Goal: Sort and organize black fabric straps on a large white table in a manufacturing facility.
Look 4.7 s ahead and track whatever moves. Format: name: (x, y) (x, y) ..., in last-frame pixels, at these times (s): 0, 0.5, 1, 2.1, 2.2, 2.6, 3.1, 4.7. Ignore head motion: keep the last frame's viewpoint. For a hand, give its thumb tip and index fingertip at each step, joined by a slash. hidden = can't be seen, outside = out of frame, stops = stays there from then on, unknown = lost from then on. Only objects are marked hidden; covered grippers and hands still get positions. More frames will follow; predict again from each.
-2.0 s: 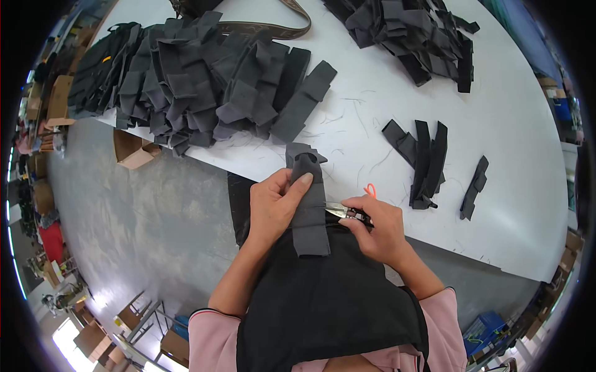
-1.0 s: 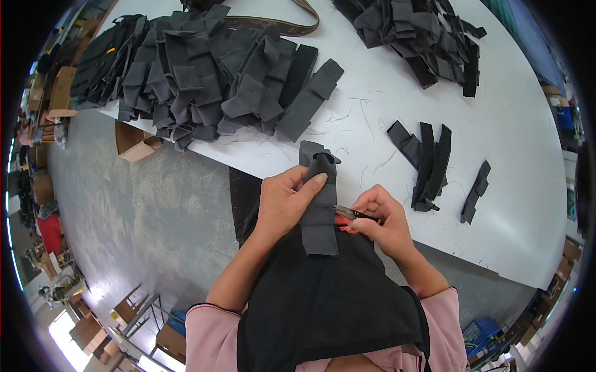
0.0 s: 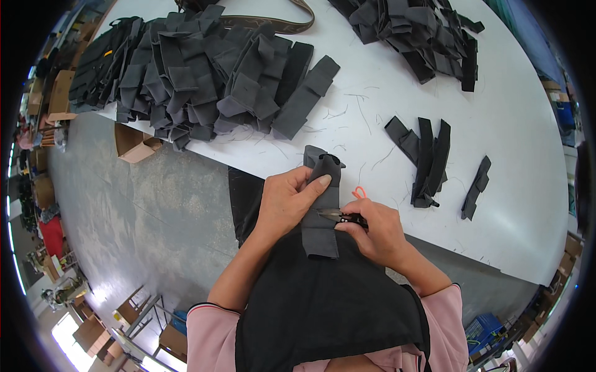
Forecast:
thread snips with orange cord: (345, 218) (344, 219) (352, 218) (385, 164) (386, 174) (356, 197) (387, 170) hidden
dark grey looped straps: (321, 203) (323, 205) (323, 205) (331, 152) (325, 161) (333, 182) (312, 163) hidden
left hand: (326, 178)/(317, 188) (327, 179)/(317, 192) (329, 180)/(319, 195) (311, 134)/(324, 134) (316, 136)/(327, 136) (340, 154)/(341, 158) (289, 152)/(295, 168) (227, 189)/(234, 177)
right hand: (340, 226)/(349, 213) (340, 225)/(348, 213) (345, 223)/(353, 213) (382, 170)/(391, 159) (384, 178)/(395, 167) (364, 204)/(365, 191) (387, 174)/(392, 166) (285, 68)/(323, 45)

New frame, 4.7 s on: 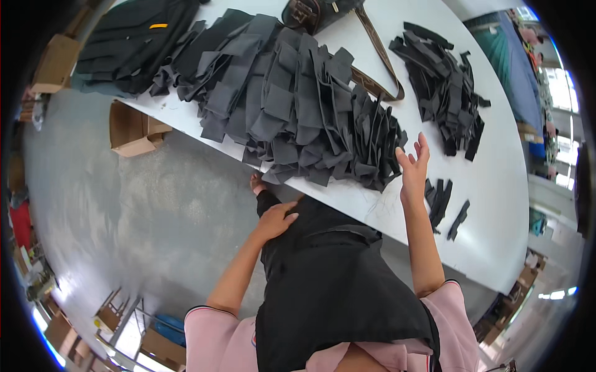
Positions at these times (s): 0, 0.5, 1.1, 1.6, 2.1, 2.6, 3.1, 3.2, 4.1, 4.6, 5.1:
thread snips with orange cord: hidden (411, 215) (411, 215) (411, 215) (399, 211) (420, 218) (418, 222) (422, 225) (406, 212) (401, 214) (416, 212)
small bunch of black straps: (438, 202) (438, 202) (438, 202) (438, 202) (438, 202) (433, 202) (432, 203) (438, 210) (451, 206) stops
loose heap of black straps: (443, 90) (443, 90) (443, 90) (443, 90) (443, 90) (443, 90) (444, 101) (440, 101) (462, 117) stops
black shoulder bag with brown strap: (321, 12) (321, 12) (321, 12) (321, 12) (321, 12) (321, 12) (321, 12) (321, 12) (330, 12) (390, 35) (426, 172)
left hand: (302, 219)/(302, 207) (235, 235)/(235, 229) (214, 219)/(214, 212) (299, 198)/(311, 177) (398, 210)/(414, 209) (441, 100)/(450, 93) (421, 55)/(420, 34) (420, 56)/(415, 31) (355, 12)/outside (409, 26)/(398, 16) (436, 183)/(435, 166)
right hand: (399, 153)/(418, 140) (276, 222)/(280, 214) (279, 220)/(282, 212) (359, 154)/(376, 152) (397, 219)/(403, 210) (421, 216)/(441, 208) (425, 217)/(439, 217) (432, 216)/(444, 223) (411, 204)/(412, 203) (409, 211)/(413, 212) (413, 220)/(425, 215)

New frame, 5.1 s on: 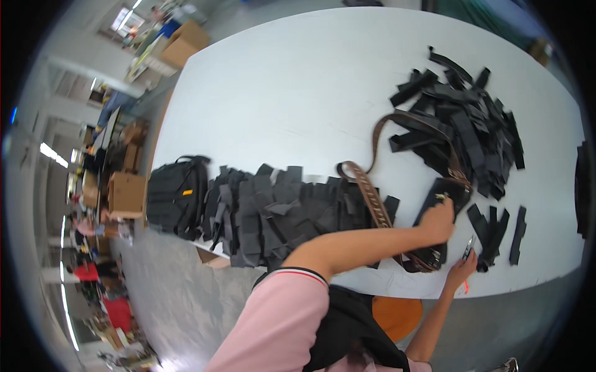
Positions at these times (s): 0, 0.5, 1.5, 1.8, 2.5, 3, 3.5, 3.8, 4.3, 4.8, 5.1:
thread snips with orange cord: (468, 249) (441, 274) stops
bundle of dark grey straps: hidden hidden (220, 228) (203, 221) (211, 253) (188, 220) (194, 217) (198, 218) (193, 216) (193, 219) (191, 221)
left hand: (453, 228)/(446, 208) (274, 225)/(269, 208) (222, 209)/(216, 189) (195, 216)/(204, 203) (188, 234)/(203, 226) (187, 220)/(200, 213) (192, 217)/(206, 211) (198, 212)/(211, 212) (191, 221)/(207, 217) (192, 224)/(207, 216) (190, 226)/(204, 221)
right hand: (463, 262)/(474, 252) (456, 266)/(465, 257) (215, 233)/(222, 223) (199, 231)/(215, 213) (204, 263)/(216, 254) (226, 231)/(235, 213) (215, 216)/(228, 201) (208, 227)/(209, 225) (191, 247)/(204, 231) (232, 237)/(246, 227) (249, 233)/(272, 221)

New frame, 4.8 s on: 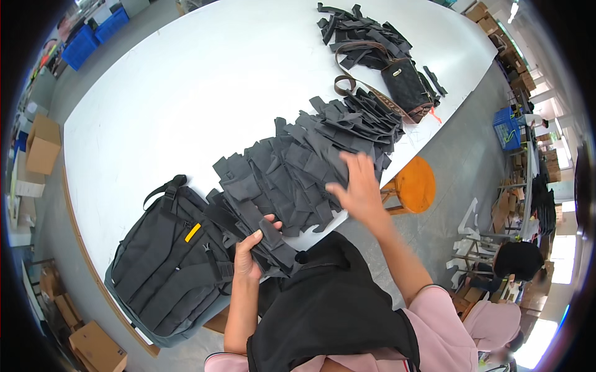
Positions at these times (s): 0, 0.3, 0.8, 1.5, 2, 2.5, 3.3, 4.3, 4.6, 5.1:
bundle of dark grey straps: (253, 232) (261, 228) (282, 220) (265, 229) (261, 234) (277, 217) (251, 232) (276, 187) (197, 147) (151, 152)
left hand: (264, 232)/(265, 212) (273, 230)/(278, 212) (291, 226)/(291, 214) (265, 229)/(281, 217) (260, 230)/(272, 217) (287, 238)/(284, 224) (255, 236)/(260, 223) (281, 186)/(278, 185) (202, 145)/(204, 144) (150, 146)/(124, 158)
right hand: (330, 187)/(343, 157) (341, 167)/(347, 142) (314, 216)/(308, 185) (338, 186)/(345, 158) (337, 196)/(350, 165) (282, 250)/(292, 216) (342, 196)/(343, 175) (306, 193)/(307, 182) (216, 150)/(219, 140) (158, 144)/(176, 131)

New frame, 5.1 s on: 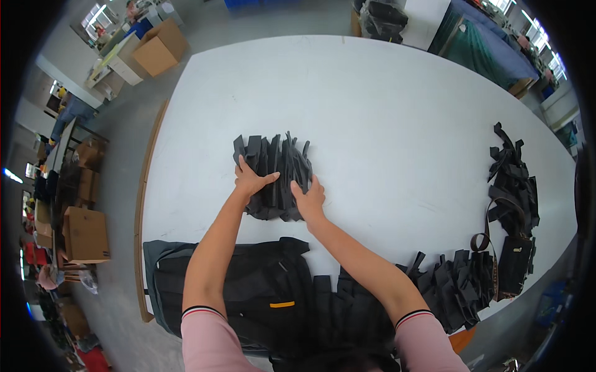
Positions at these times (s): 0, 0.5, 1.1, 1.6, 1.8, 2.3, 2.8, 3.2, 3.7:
bundle of dark grey straps: (274, 177) (265, 171) (269, 170) (272, 171) (272, 171) (268, 171) (249, 176) (268, 187) (268, 187)
left hand: (279, 174)/(238, 157) (262, 163)/(259, 138) (255, 132)/(255, 134) (245, 132)/(250, 134) (243, 135)/(248, 137) (243, 136)/(242, 132) (255, 181)/(253, 160) (350, 324)/(358, 308) (363, 337)/(367, 326)
right hand: (290, 183)/(313, 176) (288, 189)/(303, 167) (303, 190)/(312, 171) (301, 188)/(312, 174) (302, 194)/(316, 181) (286, 196)/(304, 178) (359, 249)/(358, 230) (388, 335)/(411, 317) (396, 340)/(413, 322)

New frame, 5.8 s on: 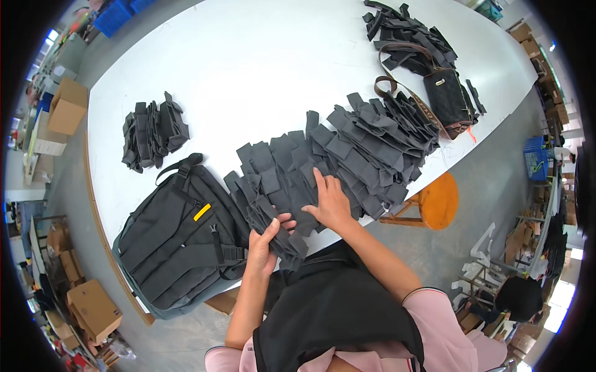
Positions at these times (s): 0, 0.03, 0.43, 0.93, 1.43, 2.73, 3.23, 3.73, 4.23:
bundle of dark grey straps: (268, 221) (271, 220) (267, 226) (255, 228) (253, 227) (237, 231) (234, 241) (235, 236) (228, 233)
left hand: (273, 220)/(272, 210) (275, 220)/(275, 210) (273, 220)/(274, 208) (260, 234)/(267, 221) (255, 231)/(262, 221) (241, 239)/(240, 217) (238, 242)/(238, 221) (238, 242)/(241, 220) (242, 248)/(236, 227)
right hand: (316, 203)/(327, 166) (313, 203)/(324, 166) (343, 214)/(336, 194) (305, 211)/(309, 179) (292, 211)/(307, 174) (290, 210)/(299, 174) (277, 199)/(280, 166) (324, 201)/(327, 179) (252, 268)/(242, 224)

